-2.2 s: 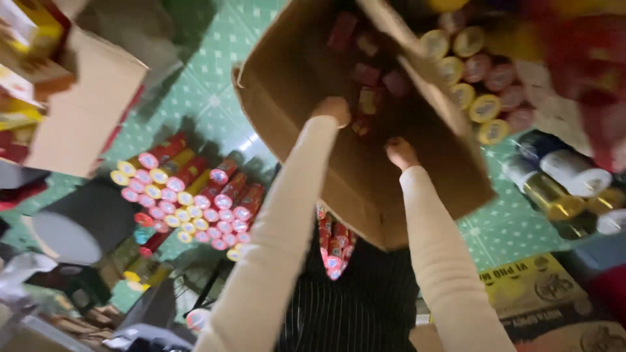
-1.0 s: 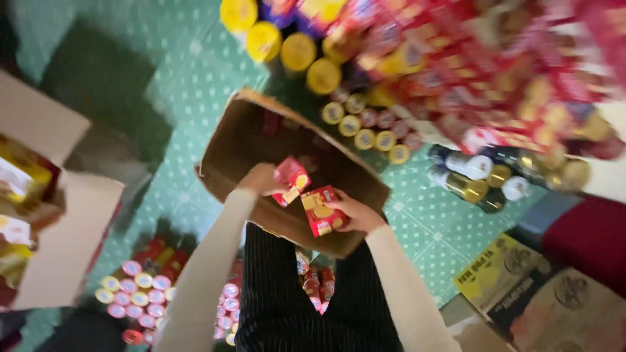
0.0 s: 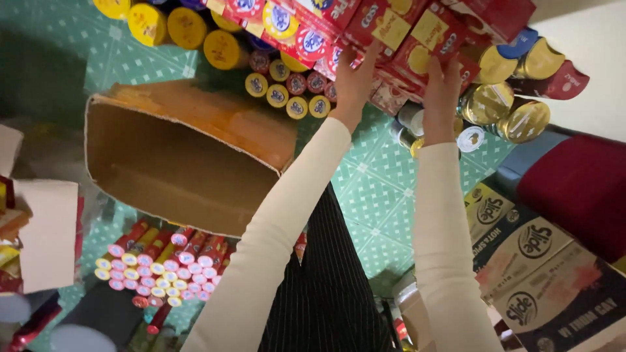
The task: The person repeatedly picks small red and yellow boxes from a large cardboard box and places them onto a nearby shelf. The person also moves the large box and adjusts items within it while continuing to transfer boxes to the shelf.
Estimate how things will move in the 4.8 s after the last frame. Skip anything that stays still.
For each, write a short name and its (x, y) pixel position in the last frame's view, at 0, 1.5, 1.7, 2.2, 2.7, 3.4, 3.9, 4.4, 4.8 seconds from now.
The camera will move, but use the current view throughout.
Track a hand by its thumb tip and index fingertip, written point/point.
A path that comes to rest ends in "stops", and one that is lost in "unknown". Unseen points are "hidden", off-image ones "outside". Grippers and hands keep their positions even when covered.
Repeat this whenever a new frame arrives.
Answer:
tall brown cardboard box: (191, 156) (191, 156) (191, 156) (191, 156) (191, 156) (191, 156) (191, 156) (198, 168) (196, 170)
red Cosy Marie biscuit box: (383, 24) hidden hidden hidden (402, 46) stops
red Cosy Marie biscuit box: (427, 44) hidden hidden hidden (440, 57) stops
red Cosy Marie biscuit box: hidden (259, 172) (255, 169) (192, 192) (479, 154) (478, 86) (466, 91) (476, 92) (473, 92)
left hand: (375, 48)/(352, 48) (207, 218)/(205, 205) (207, 220)/(205, 203) (209, 211)/(176, 178) (429, 198)/(417, 165) (360, 185)/(350, 172) (330, 186)/(322, 173) (309, 188)/(304, 177) (308, 187)/(304, 176)
right hand: (434, 63)/(439, 48) (260, 178)/(266, 171) (257, 174)/(266, 162) (209, 202)/(227, 159) (494, 154)/(495, 143) (498, 85)/(485, 77) (494, 108)/(466, 87) (491, 107)/(465, 90) (481, 106)/(453, 91)

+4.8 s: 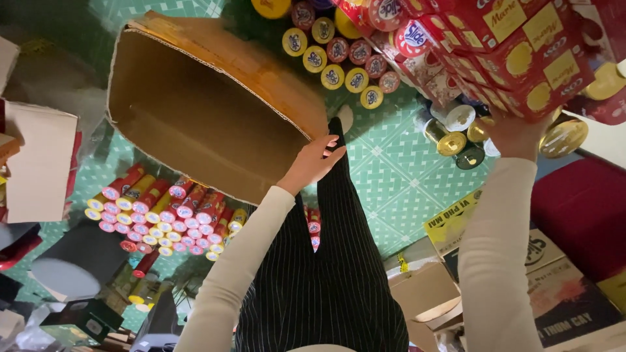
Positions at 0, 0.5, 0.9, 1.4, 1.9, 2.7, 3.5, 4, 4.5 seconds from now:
tall brown cardboard box: (215, 110) (170, 114) (19, 129) stops
red and white ChocoPie box: hidden hidden (179, 38) (179, 38) (227, 64) (234, 78) (203, 100) (8, 164) outside
pair of red Cosy Marie boxes: hidden hidden hidden hidden hidden (251, 81) (218, 136) (183, 172) (95, 215)
left hand: (341, 153)/(336, 140) (311, 147)/(309, 142) (203, 139)/(209, 133) (201, 107)/(200, 103) (230, 78)/(225, 69) (238, 86)/(227, 80) (201, 117)/(189, 101) outside/(2, 156) outside
right hand: (550, 102)/(519, 80) (439, 139)/(430, 139) (250, 133)/(250, 130) (252, 120)/(264, 120) (283, 110)/(290, 97) (247, 78)/(251, 65) (216, 145)/(222, 118) (201, 195)/(203, 166) (106, 242)/(106, 200)

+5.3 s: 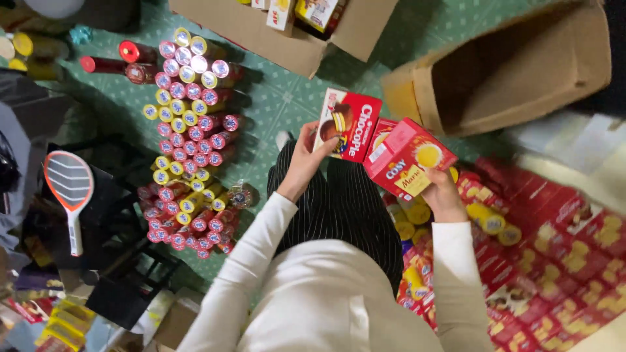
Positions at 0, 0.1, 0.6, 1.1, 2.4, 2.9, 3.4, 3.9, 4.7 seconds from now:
open flapped carton of snack boxes: (289, 20) (289, 20) (289, 20) (289, 20) (319, 96) (361, 84) (340, 70) (343, 78) (330, 86)
red and white ChocoPie box: (347, 125) (337, 129) (306, 103) (299, 100) (302, 93) (318, 79) (313, 94) (294, 81) (298, 83)
pair of red Cosy Marie boxes: (407, 158) (399, 151) (355, 107) (338, 97) (341, 91) (356, 88) (350, 105) (331, 95) (338, 97)
left hand: (335, 141)/(326, 124) (325, 142)/(317, 127) (300, 111)/(293, 107) (306, 110)/(269, 109) (348, 126)/(351, 90) (355, 127)/(370, 90) (349, 133)/(361, 106) (340, 128)/(345, 92) (358, 173)/(364, 148)
right hand: (429, 174)/(424, 149) (417, 161)/(408, 141) (364, 112)/(362, 101) (354, 96)/(354, 87) (387, 141)/(388, 144) (387, 153)/(389, 162) (376, 159)/(380, 167) (378, 139)/(380, 149) (378, 148)/(380, 160)

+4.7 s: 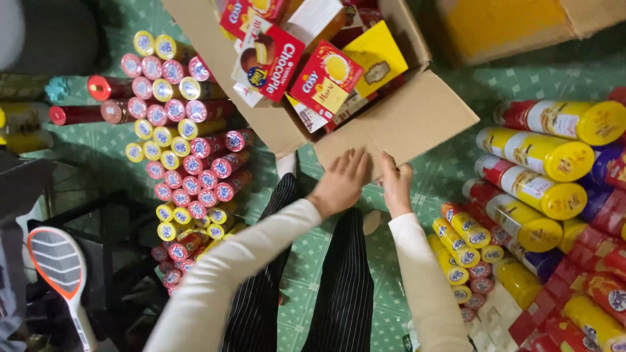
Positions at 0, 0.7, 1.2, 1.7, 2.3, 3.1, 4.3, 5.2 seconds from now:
open flapped carton of snack boxes: (313, 54) (341, 52) (349, 52) (360, 73) stops
red and white ChocoPie box: (268, 60) (268, 60) (268, 60) (382, 141) (392, 157) (464, 221) outside (616, 345)
pair of red Cosy Marie boxes: (326, 80) (326, 80) (326, 80) (452, 167) (464, 190) outside outside outside
left hand: (358, 187)/(365, 152) (384, 172)/(375, 157) (403, 190)/(402, 172) (403, 165)/(415, 165) (386, 182)/(428, 160) (483, 299)/(519, 253) outside outside
right hand: (383, 152)/(386, 168) (401, 161)/(401, 180) (426, 184)/(424, 192) (477, 184)/(486, 190) (479, 194)/(475, 190) outside/(554, 339) outside outside

